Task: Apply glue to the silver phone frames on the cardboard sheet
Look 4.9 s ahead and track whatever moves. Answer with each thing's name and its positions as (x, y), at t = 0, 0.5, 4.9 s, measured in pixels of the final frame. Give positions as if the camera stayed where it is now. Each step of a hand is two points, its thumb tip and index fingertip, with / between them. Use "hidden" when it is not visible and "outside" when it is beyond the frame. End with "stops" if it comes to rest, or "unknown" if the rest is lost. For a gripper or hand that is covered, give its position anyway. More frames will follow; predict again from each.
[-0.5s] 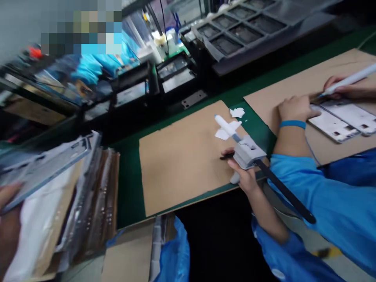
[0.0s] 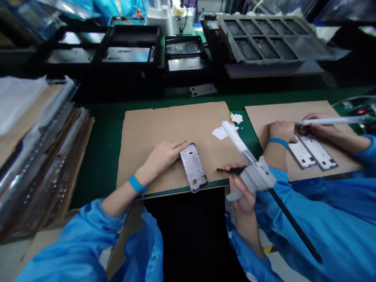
glue dispenser gun with white tube: (237, 194) (236, 219) (244, 222)
left hand: (178, 151)/(190, 144) (195, 158)/(196, 149) (196, 157)/(196, 149)

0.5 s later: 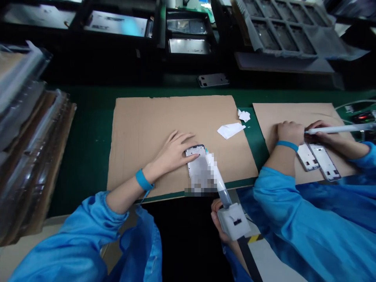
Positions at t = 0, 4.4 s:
right hand: (308, 126)/(311, 129) (349, 105)/(327, 107)

